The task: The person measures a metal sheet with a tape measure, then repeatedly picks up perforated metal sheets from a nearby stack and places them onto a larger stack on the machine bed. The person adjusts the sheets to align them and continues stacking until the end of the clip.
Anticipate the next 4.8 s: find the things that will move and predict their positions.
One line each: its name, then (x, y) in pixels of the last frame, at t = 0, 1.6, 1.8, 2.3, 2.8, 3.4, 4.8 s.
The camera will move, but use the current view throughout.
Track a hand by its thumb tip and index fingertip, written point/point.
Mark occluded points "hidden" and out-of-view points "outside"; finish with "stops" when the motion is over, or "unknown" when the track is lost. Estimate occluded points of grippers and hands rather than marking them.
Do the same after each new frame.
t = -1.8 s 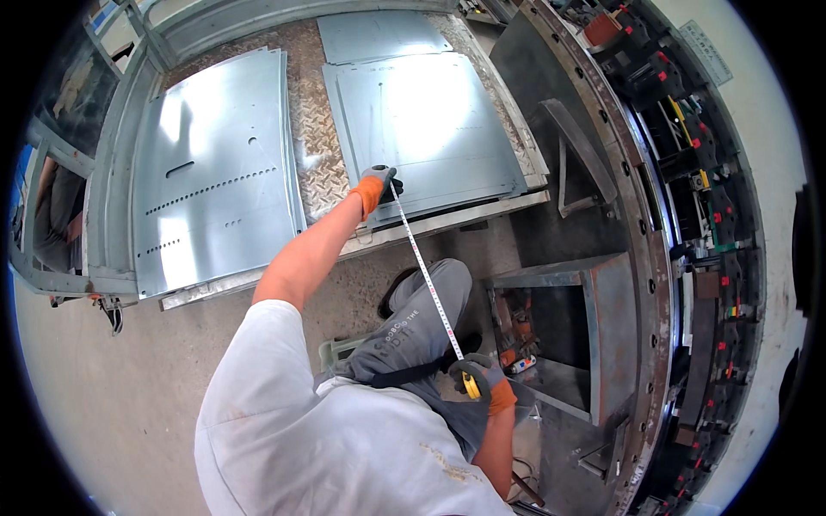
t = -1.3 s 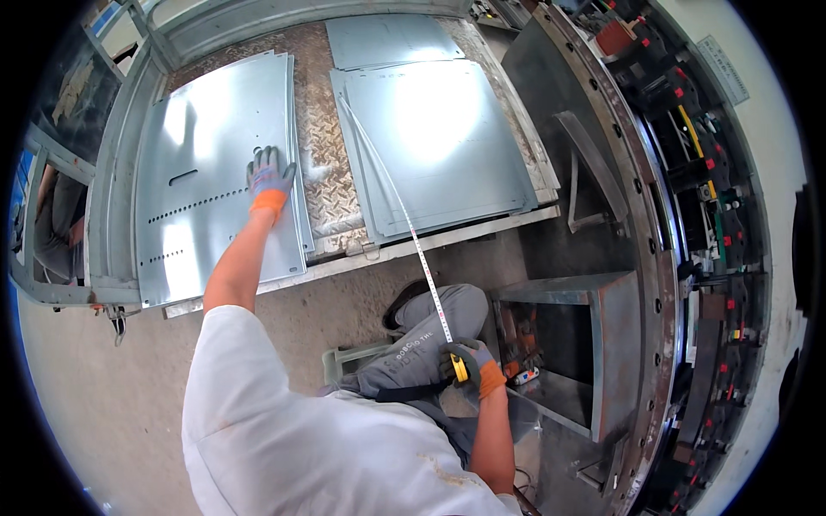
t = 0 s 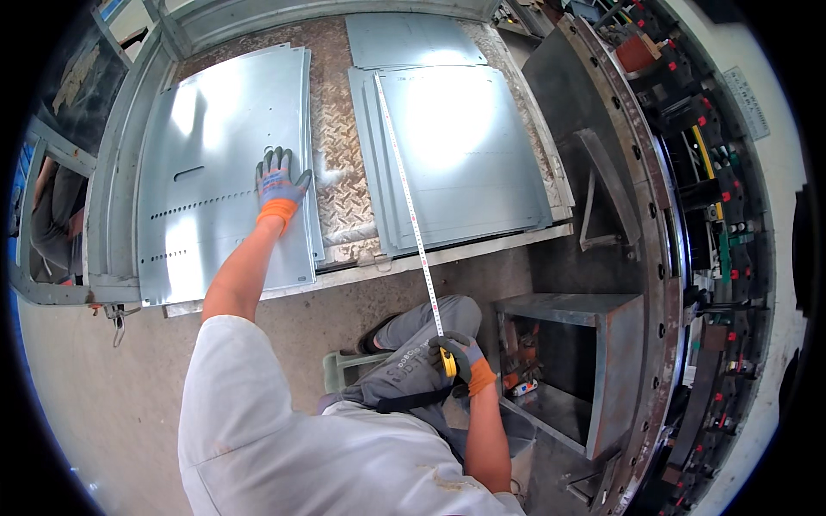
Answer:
yellow tape measure: (448, 362) (431, 359) (429, 359) (429, 359) (421, 351) (409, 344) (396, 345)
right hand: (442, 340)/(434, 342) (421, 339)/(430, 337) (423, 337)/(435, 336) (423, 338)/(432, 336) (415, 325)/(407, 325) (400, 323)/(396, 321) (402, 329)/(393, 325)

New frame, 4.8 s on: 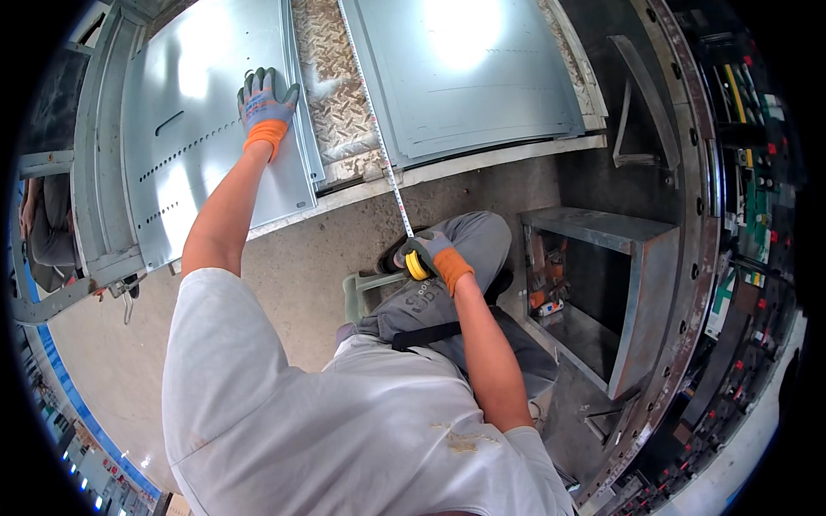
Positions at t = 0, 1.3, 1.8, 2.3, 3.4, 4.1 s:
yellow tape measure: (416, 266) (415, 254) (459, 287) (383, 99) (353, 114) (361, 123)
red clamp lever: hidden hidden (763, 378) (763, 378) (763, 378) (771, 322)
right hand: (420, 248)/(411, 244) (415, 219)/(415, 206) (485, 245)/(497, 225) (493, 299)/(494, 294) (678, 338)/(684, 337) (769, 313)/(771, 323)

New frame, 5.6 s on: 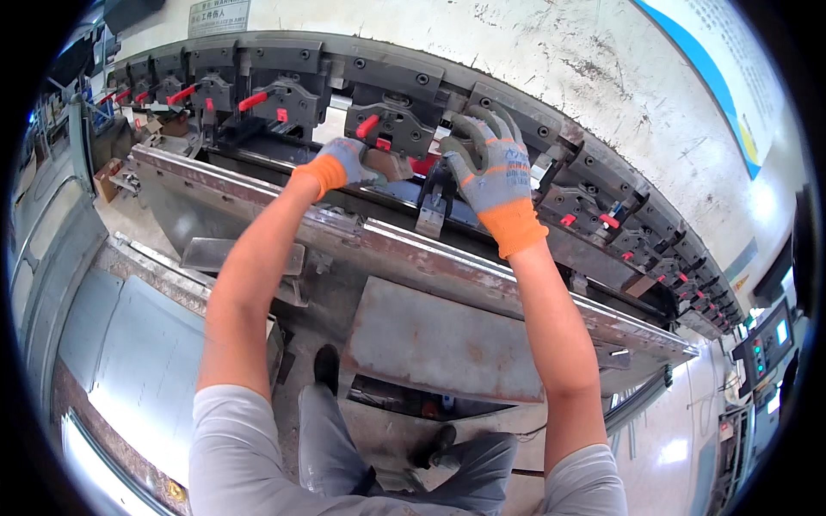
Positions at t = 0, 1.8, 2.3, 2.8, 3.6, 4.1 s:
short rusty steel punch segment: (385, 165) (371, 446) (379, 431) hidden hidden hidden
left hand: (382, 184)/(364, 152) (358, 436)/(358, 426) (377, 426)/(377, 427) (394, 383)/(391, 384) (527, 399)/(534, 386) (631, 286)/(616, 293)
right hand: (447, 148)/(458, 120) (497, 121)/(532, 87) (509, 327)/(522, 304) (500, 382)/(514, 364) (671, 281)/(690, 269) (675, 278)/(679, 277)

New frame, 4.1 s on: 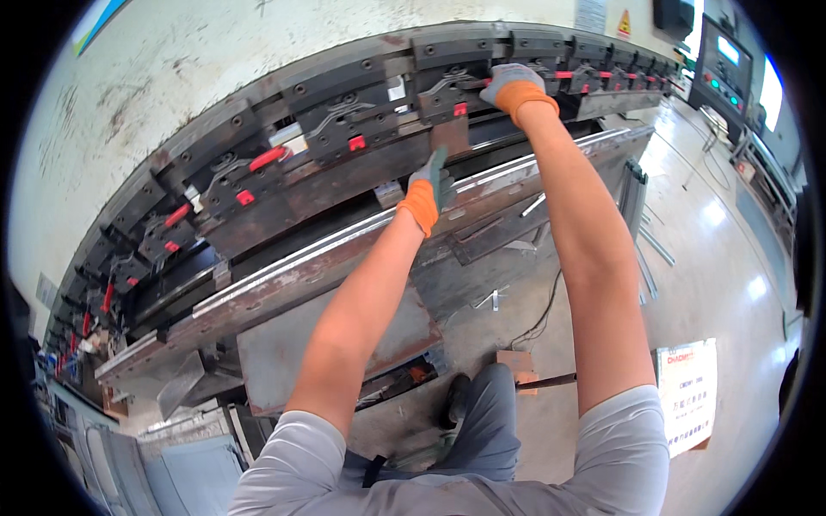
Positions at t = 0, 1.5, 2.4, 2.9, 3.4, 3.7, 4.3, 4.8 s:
narrow steel punch piece: hidden hidden hidden hidden hidden (493, 173) (472, 129) (458, 125)
red clamp lever: (488, 83) (470, 102) stops
left hand: (441, 146)/(446, 162) (424, 143)/(449, 132) (424, 148)/(448, 136) (441, 148)/(460, 157) (438, 150)/(447, 159) (435, 151)/(444, 159) (440, 155)/(450, 154) (438, 158)/(443, 161)
right hand: (487, 90)/(498, 83) (423, 141)/(452, 120) (420, 142)/(454, 119) (510, 198)/(514, 188) (475, 237)/(472, 224) (495, 168)/(489, 157) (470, 112)/(458, 114) (458, 113)/(453, 110)

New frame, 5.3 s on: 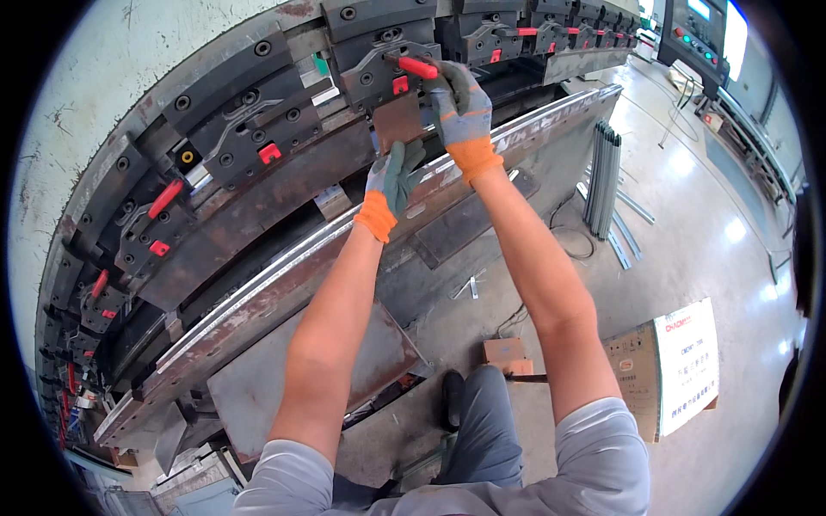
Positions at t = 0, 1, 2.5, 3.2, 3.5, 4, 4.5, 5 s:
short rusty steel punch segment: (398, 121) (390, 122) (434, 96) (435, 85) (431, 82) (416, 92) (424, 85) (422, 81)
narrow steel punch piece: (430, 101) (430, 79) hidden hidden hidden hidden hidden hidden
left hand: (390, 143)/(404, 143) (368, 130)/(409, 119) (428, 112)/(438, 115) (419, 126)/(415, 117) (430, 121)/(424, 114) (412, 131)/(411, 120) (415, 125)/(410, 115) (422, 122)/(417, 110)
right hand: (424, 84)/(426, 69) (430, 69)/(426, 66) (447, 112)/(484, 91) (408, 101)/(448, 86) (413, 101)/(453, 79) (398, 107)/(438, 84) (407, 102)/(444, 89) (410, 104)/(446, 85)

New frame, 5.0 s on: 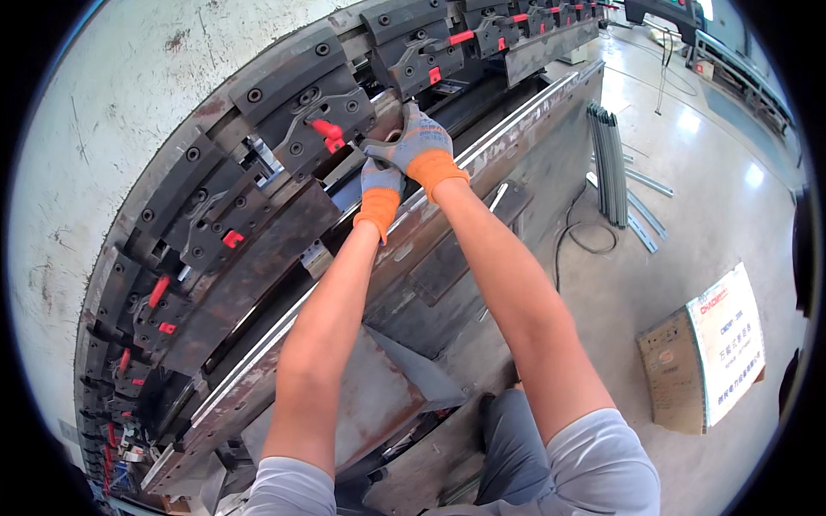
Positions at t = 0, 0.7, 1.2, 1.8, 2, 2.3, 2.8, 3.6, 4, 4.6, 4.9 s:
short rusty steel punch segment: (385, 119) (394, 131) (396, 130) (435, 129) (465, 141) (457, 320) (423, 471) hidden hidden hidden hidden
red clamp lever: (461, 37) (460, 38) (449, 55) (456, 52) (456, 52) (456, 52) (456, 52) hidden hidden hidden hidden
left hand: (398, 158)/(392, 146) (405, 148)/(401, 146) (408, 145)/(401, 140) (442, 136)/(431, 133) (467, 143)/(462, 152) (457, 337)/(449, 331) (429, 471)/(433, 472) (400, 460)/(398, 457) (375, 456)/(372, 454) (381, 451)/(378, 449) (401, 479)/(405, 468)
right hand: (371, 148)/(407, 117) (442, 69)/(468, 38) (457, 72)/(466, 57) (472, 360)/(462, 356) (478, 361)/(466, 360) (494, 357)/(473, 362) (465, 305)/(466, 290) (403, 3)/outside (399, 50)/(395, 31) (475, 193)/(464, 200) (458, 221)/(473, 201)

